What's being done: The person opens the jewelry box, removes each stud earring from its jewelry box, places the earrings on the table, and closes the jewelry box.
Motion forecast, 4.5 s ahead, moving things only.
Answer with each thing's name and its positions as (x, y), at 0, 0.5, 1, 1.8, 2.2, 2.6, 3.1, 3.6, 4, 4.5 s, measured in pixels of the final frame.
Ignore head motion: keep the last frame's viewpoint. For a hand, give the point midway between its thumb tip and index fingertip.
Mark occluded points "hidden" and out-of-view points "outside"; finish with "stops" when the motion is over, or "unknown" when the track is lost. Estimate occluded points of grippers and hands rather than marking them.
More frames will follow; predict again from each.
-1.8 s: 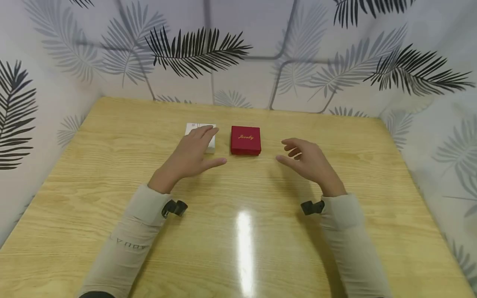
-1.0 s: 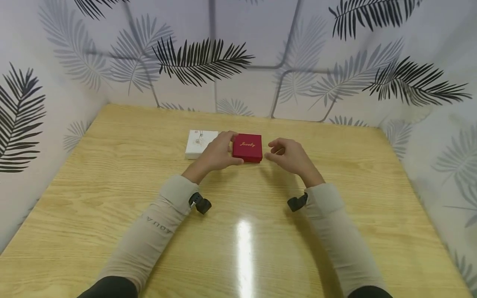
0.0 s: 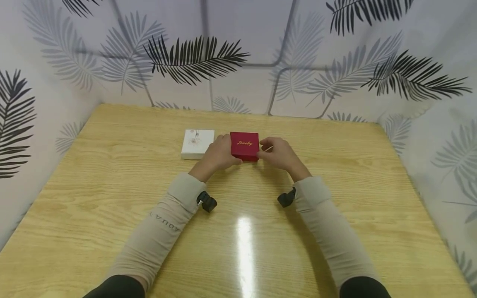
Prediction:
red jewelry box lid with gold lettering: (244, 144) (244, 145) (244, 150) (244, 159) (241, 166) (238, 172) (236, 178) stops
red jewelry box base with black insert: (245, 159) (244, 159) (244, 164) (244, 174) (241, 181) (238, 189) (236, 195) (236, 197) (235, 198) (232, 198)
left hand: (240, 150) (239, 153) (238, 156) (238, 165) (235, 172) (231, 176) (228, 179) (226, 182) stops
right hand: (258, 148) (256, 150) (257, 155) (257, 164) (255, 170) (252, 177) (251, 184) (251, 177) (242, 177) (236, 180)

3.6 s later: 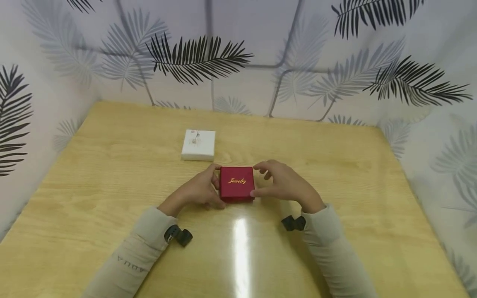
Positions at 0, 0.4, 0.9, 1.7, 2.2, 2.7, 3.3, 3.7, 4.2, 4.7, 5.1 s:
red jewelry box base with black insert: (237, 199) (236, 199) (232, 199) (232, 200) (232, 201) (233, 203) (229, 203) stops
right hand: (252, 179) (243, 178) (237, 182) stops

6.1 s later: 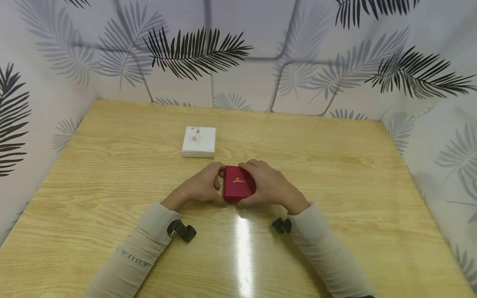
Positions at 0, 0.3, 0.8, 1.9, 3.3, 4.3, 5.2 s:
red jewelry box lid with gold lettering: (240, 181) (240, 182) (240, 181) (242, 179) (251, 170) (263, 157) (273, 153)
red jewelry box base with black insert: (233, 201) (235, 202) (235, 200) (239, 200) (240, 191) (241, 185) (241, 185)
right hand: (240, 181) (241, 181) (241, 181) (248, 179) (255, 171) (267, 161) (276, 157)

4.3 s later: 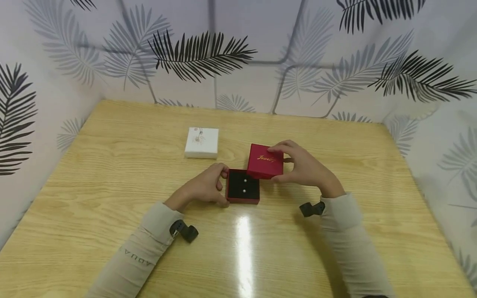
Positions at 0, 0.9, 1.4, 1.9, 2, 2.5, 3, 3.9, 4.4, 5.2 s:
red jewelry box lid with gold lettering: (265, 160) (275, 155) (274, 152) (276, 150) (277, 150) (278, 150) (281, 147) stops
right hand: (269, 164) (278, 160) (278, 157) (279, 154) (280, 154) (281, 154) (283, 151) (283, 150) (285, 149) (279, 145)

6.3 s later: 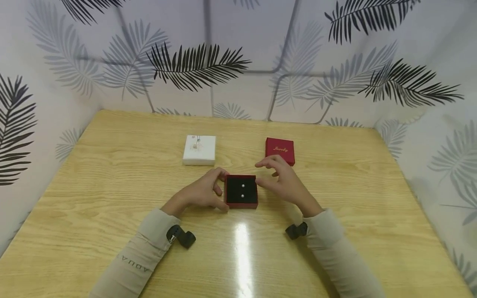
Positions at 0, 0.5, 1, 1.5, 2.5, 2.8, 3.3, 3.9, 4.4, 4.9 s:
pearl stud earring: (243, 185) (243, 185) (243, 185) (243, 185) (242, 185) (242, 185) (243, 185) (244, 184) (247, 179) (256, 174)
right hand: (256, 171) (251, 175) (247, 182) (243, 181) (244, 183) (243, 184) (243, 184) (244, 182) (247, 178) (255, 172)

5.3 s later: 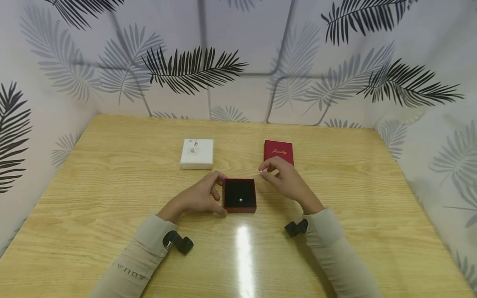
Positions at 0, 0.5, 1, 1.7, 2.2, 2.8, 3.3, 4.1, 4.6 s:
right hand: (260, 171) (264, 169) (266, 169) (268, 169) (269, 171) (268, 170) (269, 170) (270, 171) (265, 170)

